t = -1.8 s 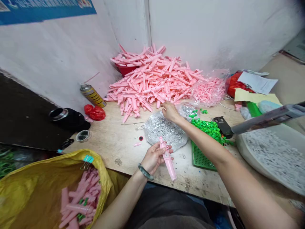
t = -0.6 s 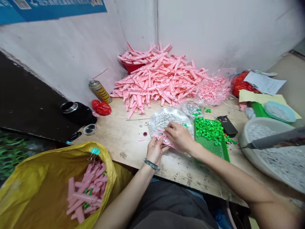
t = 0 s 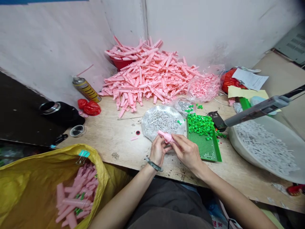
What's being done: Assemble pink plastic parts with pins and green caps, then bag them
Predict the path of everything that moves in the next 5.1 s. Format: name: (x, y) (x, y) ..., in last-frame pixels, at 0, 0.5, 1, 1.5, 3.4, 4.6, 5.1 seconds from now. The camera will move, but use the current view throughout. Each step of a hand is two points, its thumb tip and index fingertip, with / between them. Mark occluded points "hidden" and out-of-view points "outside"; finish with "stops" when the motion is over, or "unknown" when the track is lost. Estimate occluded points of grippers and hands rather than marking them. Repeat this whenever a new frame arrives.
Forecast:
pink plastic shell half: (166, 139) (166, 140) (165, 138) (164, 139) (162, 134) (166, 143) (169, 145)
pink plastic cover half: (167, 136) (167, 136) (164, 136) (164, 137) (162, 132) (167, 142) (169, 143)
left hand: (166, 138)/(167, 135) (168, 139)/(168, 134) (170, 136)/(167, 134) (168, 135)/(166, 137) (166, 133)/(155, 125) (170, 134)/(169, 136) (169, 133)/(171, 136)

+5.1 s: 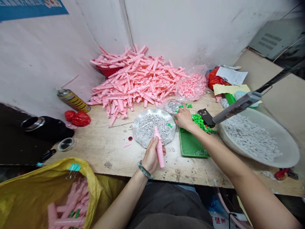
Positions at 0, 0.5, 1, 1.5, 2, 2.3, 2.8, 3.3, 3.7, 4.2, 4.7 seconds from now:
pink plastic shell half: (159, 148) (160, 144) (162, 143) (161, 143) (159, 141) (160, 144) (174, 147) (174, 152) (182, 154) (186, 156) (187, 155)
pink plastic cover half: (159, 146) (161, 143) (162, 143) (161, 143) (159, 140) (160, 143) (174, 146) (174, 151) (182, 153) (186, 155) (188, 154)
green cap with pin: hidden (165, 136) (168, 140) (166, 141) (166, 147) (166, 151) (180, 145) (181, 151) hidden hidden hidden
grey electric screwdriver: (236, 107) (236, 107) (236, 107) (236, 107) (236, 107) (236, 107) (236, 107) (257, 115) (243, 126) (248, 130) (253, 134)
left hand: (158, 136)/(161, 139) (156, 132)/(162, 135) (157, 132)/(162, 134) (158, 134)/(162, 136) (168, 143)/(163, 140) (172, 149)/(165, 146) (175, 138)/(175, 139) (176, 139)/(180, 144) (182, 140)/(190, 146) (185, 140)/(193, 149) (184, 139)/(192, 148)
right hand: (177, 118)/(176, 118) (170, 136)/(164, 132) (169, 142)/(167, 138) (169, 143)/(166, 139) (167, 137)/(165, 139) (171, 125)/(172, 126) (213, 131)/(212, 127) (264, 122)/(258, 108) (218, 139)/(214, 133) unknown

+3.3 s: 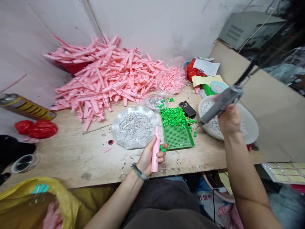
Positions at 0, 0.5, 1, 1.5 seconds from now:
pink plastic shell half: (155, 150) (164, 150) (169, 151) (170, 150)
pink plastic cover half: (156, 149) (164, 149) (169, 150) (170, 149)
grey electric screwdriver: (220, 104) (210, 117) (214, 120) (219, 123)
left hand: (156, 136)/(161, 141) (164, 136)/(171, 141) (166, 136)/(175, 143) (165, 135)/(174, 142)
right hand: (230, 109)/(225, 96) (193, 131)/(191, 125) unknown

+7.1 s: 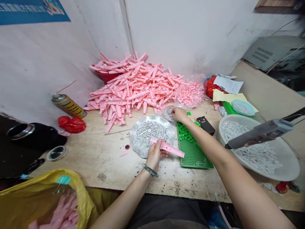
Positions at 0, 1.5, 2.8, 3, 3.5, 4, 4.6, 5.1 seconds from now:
pink plastic shell half: (168, 148) (161, 147) (157, 147) (161, 148) (161, 146) stops
left hand: (162, 139)/(166, 141) (165, 142)/(167, 146) (159, 143)/(160, 143) (159, 142)/(160, 143) (161, 140)/(163, 141) (161, 141)/(163, 142) stops
right hand: (174, 114)/(172, 113) (168, 149)/(165, 149) (167, 158)/(159, 155) (170, 138)/(167, 138) (166, 143)/(165, 144) (165, 146)/(164, 147) (164, 147)/(164, 148) (163, 147)/(163, 146)

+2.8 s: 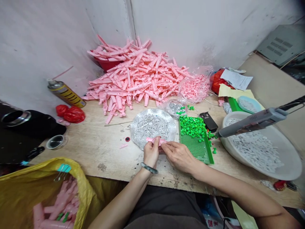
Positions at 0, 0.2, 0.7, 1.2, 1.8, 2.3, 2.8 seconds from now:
pink plastic shell half: (158, 141) (162, 143) (161, 141) (160, 141) (160, 141) (159, 141) (163, 148)
right hand: (167, 152)/(160, 149) (172, 133)/(169, 133) (167, 138)/(166, 139) (166, 141)/(165, 141) (166, 142)/(165, 143) (165, 142)/(164, 140) (168, 130)/(169, 130)

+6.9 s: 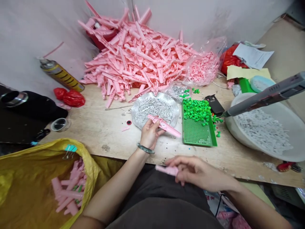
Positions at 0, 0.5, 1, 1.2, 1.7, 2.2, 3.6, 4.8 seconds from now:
pink plastic shell half: (164, 126) (165, 127) (167, 130) (166, 129) (165, 127) (162, 122) (153, 116) (169, 124)
pink plastic cover half: (169, 170) (172, 169) (167, 126) (165, 126) (164, 125) (162, 121) (153, 114) (169, 123)
left hand: (161, 120)/(158, 117) (163, 121)/(160, 118) (166, 128)/(166, 124) (167, 129)/(167, 123) (170, 125)/(168, 123) (161, 118)/(159, 115) (154, 113)/(144, 114) (168, 120)/(163, 116)
right hand: (175, 170)/(168, 164) (177, 170)/(171, 164) (174, 134)/(169, 125) (173, 134)/(169, 126) (172, 136)/(168, 127) (171, 128)/(170, 129) (176, 118)/(174, 113) (203, 101)/(201, 97)

